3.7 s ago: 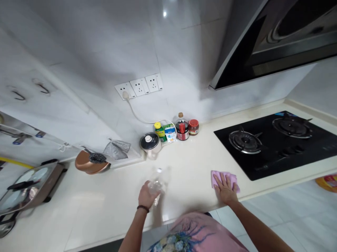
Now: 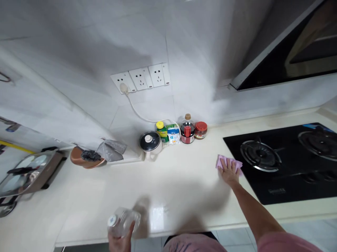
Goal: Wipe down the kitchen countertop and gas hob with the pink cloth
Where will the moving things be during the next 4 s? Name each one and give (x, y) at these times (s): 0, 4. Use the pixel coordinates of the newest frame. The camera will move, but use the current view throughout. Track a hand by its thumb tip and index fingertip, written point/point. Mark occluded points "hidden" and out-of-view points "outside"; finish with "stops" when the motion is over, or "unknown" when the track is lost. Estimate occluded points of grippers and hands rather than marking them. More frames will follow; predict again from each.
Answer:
pink cloth: (229, 165) (243, 203)
clear plastic bottle: (123, 223) (175, 157)
left hand: (134, 217)/(122, 217) outside
right hand: (220, 167)/(223, 159) (235, 210)/(234, 195)

